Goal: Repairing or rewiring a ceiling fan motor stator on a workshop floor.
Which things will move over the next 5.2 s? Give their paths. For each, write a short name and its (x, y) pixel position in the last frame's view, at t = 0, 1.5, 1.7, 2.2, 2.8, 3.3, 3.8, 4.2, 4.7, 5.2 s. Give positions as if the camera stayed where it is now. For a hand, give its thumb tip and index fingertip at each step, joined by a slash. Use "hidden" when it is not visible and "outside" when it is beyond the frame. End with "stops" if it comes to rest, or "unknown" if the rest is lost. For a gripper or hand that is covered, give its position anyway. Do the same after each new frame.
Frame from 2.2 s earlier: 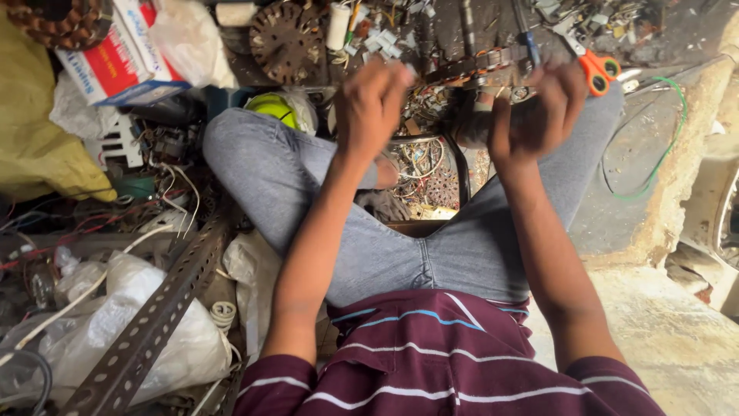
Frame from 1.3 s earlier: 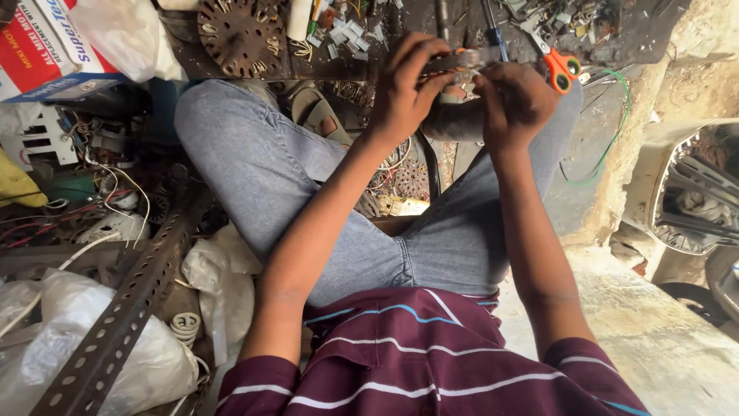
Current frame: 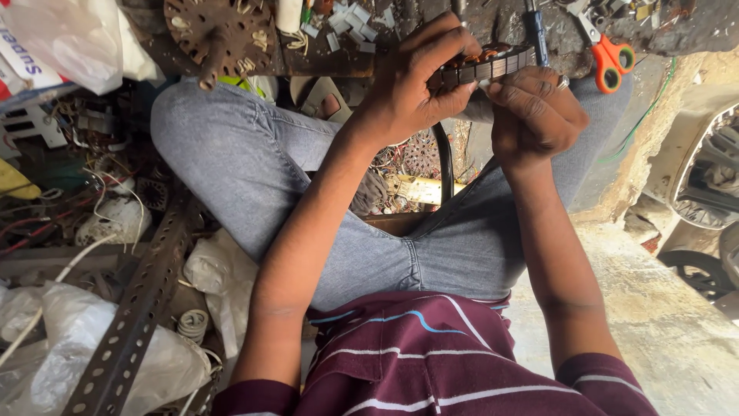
copper-wound fan stator with shaft: (483, 67) (477, 65) (476, 67) (452, 51) (434, 67) (514, 61) (524, 52) (513, 59) (524, 55) (526, 64)
small white insulation strip: (484, 84) (471, 85) hidden hidden hidden hidden hidden (512, 73) hidden hidden
left hand: (474, 85)/(471, 51) (470, 87)/(469, 49) (472, 87)/(467, 52) (449, 64)/(456, 40) (440, 72)/(437, 61) (491, 76)/(499, 50) (500, 73)/(502, 48) (511, 82)/(503, 49) (519, 73)/(509, 36) (521, 83)/(509, 45)
right hand: (493, 84)/(495, 90) (488, 89)/(484, 84) (488, 89)/(486, 83) (461, 100)/(464, 69) (446, 108)/(445, 76) (515, 94)/(518, 78) (515, 85)/(524, 69) (515, 82)/(555, 63) (523, 73)/(561, 62) (528, 75)/(558, 85)

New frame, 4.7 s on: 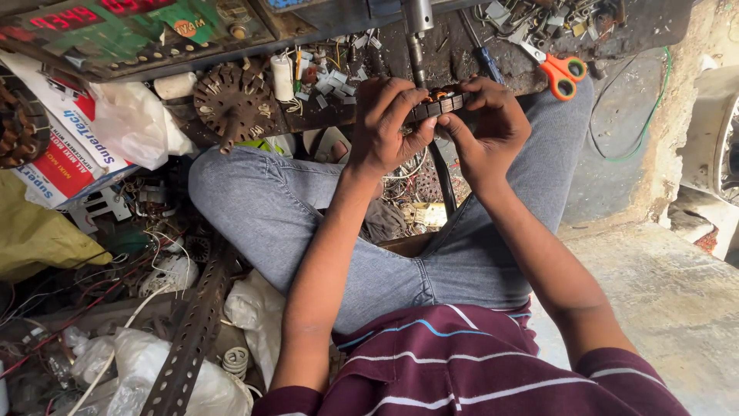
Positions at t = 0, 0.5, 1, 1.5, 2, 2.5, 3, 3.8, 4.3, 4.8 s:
copper-wound fan stator with shaft: (436, 105) (439, 112) (438, 99) (444, 98) (433, 108) (433, 119) (420, 104) (420, 104) (419, 110) (421, 96)
small white insulation strip: hidden hidden hidden hidden hidden hidden hidden (413, 165) (430, 125) (431, 106)
left hand: (434, 119)/(421, 93) (437, 127)/(424, 99) (428, 119)/(423, 91) (436, 117)/(430, 92) (382, 107)/(378, 91) (335, 112)/(329, 114) (367, 130)/(370, 122) (412, 161)/(407, 161) (417, 117)/(401, 102) (415, 108)/(401, 92)
right hand: (441, 118)/(469, 106) (444, 120)/(471, 123) (445, 111)/(456, 108) (445, 110)/(452, 111) (451, 112)/(467, 116) (457, 123)/(476, 117) (460, 141)/(480, 128) (415, 171)/(426, 162) (438, 124)/(445, 125) (444, 110)/(441, 109)

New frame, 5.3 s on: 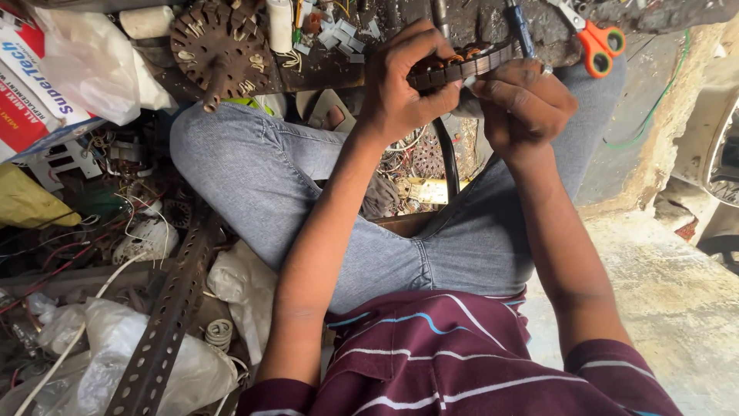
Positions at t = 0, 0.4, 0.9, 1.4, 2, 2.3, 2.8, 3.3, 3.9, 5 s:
copper-wound fan stator with shaft: (460, 67) (462, 66) (459, 63) (461, 65) (468, 64) (472, 55) (466, 23) (468, 43) (505, 103) (516, 115)
left hand: (454, 84)/(442, 66) (458, 82)/(443, 65) (455, 75)/(443, 60) (452, 75)/(437, 61) (462, 89)/(445, 66) (469, 88)/(448, 58) (465, 106)/(447, 60) (464, 82)/(450, 47) (371, 64)/(367, 58) (375, 66)/(372, 57)
right hand: (480, 87)/(480, 87) (482, 79)/(483, 82) (476, 77)/(475, 75) (475, 85)/(469, 74) (470, 88)/(497, 74) (474, 87)/(494, 89) (471, 80)/(490, 91) (470, 71)/(486, 75) (509, 93)/(518, 89) (502, 94)/(515, 89)

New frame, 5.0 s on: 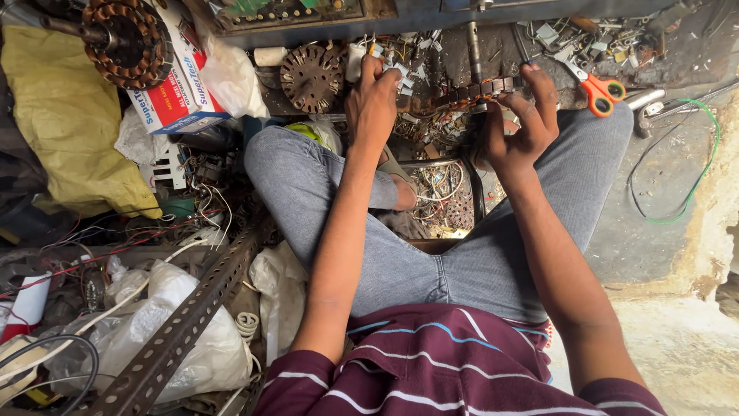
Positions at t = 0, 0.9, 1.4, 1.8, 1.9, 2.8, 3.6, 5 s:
copper-wound fan stator with shaft: (476, 92) (482, 86) (482, 86) (482, 86) (482, 86) (454, 88) (451, 86) (447, 95)
small white insulation strip: hidden hidden (453, 146) (444, 149) (447, 144) (476, 107) (467, 100) hidden
left hand: (396, 82)/(395, 75) (386, 75)/(386, 70) (440, 132)/(441, 123) (442, 144)/(447, 128) (443, 136)/(446, 121) (466, 109)/(463, 87) (467, 104)/(464, 82) (461, 107)/(461, 88)
right hand: (494, 104)/(502, 97) (504, 121)/(506, 115) (457, 154)/(468, 135) (447, 155)/(465, 153) (454, 147)/(473, 147) (487, 113)/(485, 113) (479, 99)/(479, 102) (480, 112)/(464, 104)

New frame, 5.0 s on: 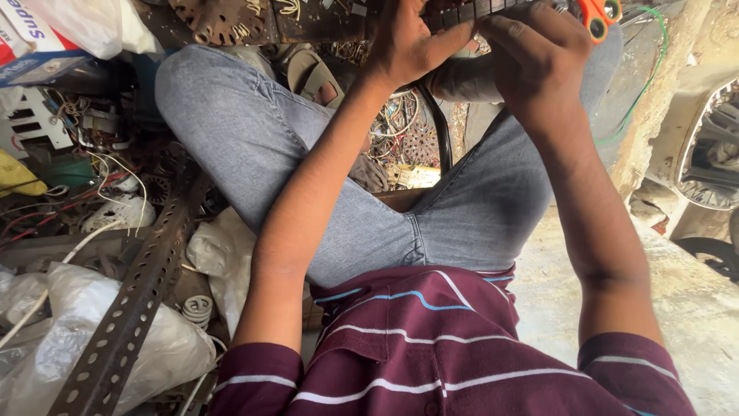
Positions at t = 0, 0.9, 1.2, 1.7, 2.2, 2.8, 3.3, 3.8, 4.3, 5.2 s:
copper-wound fan stator with shaft: (468, 12) outside outside outside outside (483, 38) (481, 47) (485, 25) (485, 25) outside
small white insulation strip: hidden hidden hidden hidden hidden hidden (382, 28) (448, 110) (460, 82) (489, 19)
left hand: (473, 30)/(471, 2) (464, 31)/outside (477, 43)/(463, 14) (486, 62)/(464, 20) (483, 44)/(463, 14) (442, 38)/outside (378, 31)/(375, 26) (443, 79)/(440, 74) (439, 86)/(432, 77) (469, 18)/outside
right hand: (504, 36)/(488, 25) (476, 24)/(497, 14) (488, 35)/(510, 37) (491, 40)/(513, 57) (486, 31)/(510, 41) (493, 44)/(509, 55) (507, 52)/(541, 53) (452, 110)/(476, 85) (454, 102)/(462, 95) (497, 24)/(500, 27)

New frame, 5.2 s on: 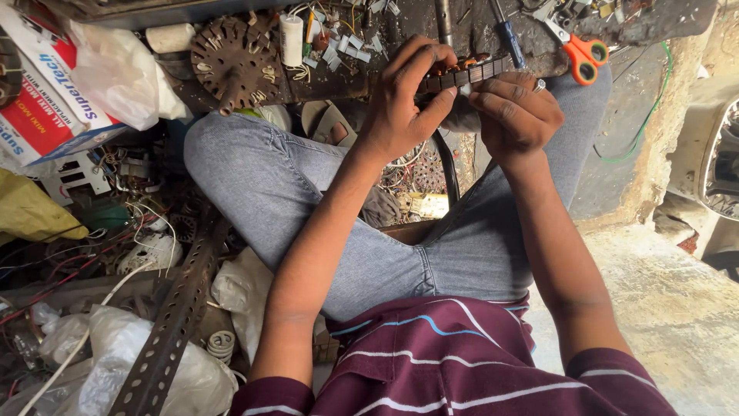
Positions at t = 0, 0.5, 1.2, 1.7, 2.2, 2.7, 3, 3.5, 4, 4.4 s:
copper-wound fan stator with shaft: (462, 75) (456, 66) (452, 59) (456, 59) (462, 51) (466, 47) stops
small white insulation strip: (465, 89) (459, 82) (451, 74) (454, 76) (467, 69) hidden hidden hidden hidden hidden
left hand: (448, 89)/(447, 63) (448, 86)/(447, 61) (447, 75)/(441, 39) (451, 76)/(447, 37) (460, 71)/(453, 41) (464, 77)/(446, 43) (464, 85)/(448, 50) stops
right hand: (473, 92)/(475, 95) (467, 80)/(469, 84) (465, 80)/(458, 72) (467, 82)/(459, 72) (468, 73)/(503, 54) (468, 67)/(498, 69) (472, 63)/(500, 67) (466, 69)/(492, 73) (464, 72)/(490, 77) (468, 66)/(489, 77)

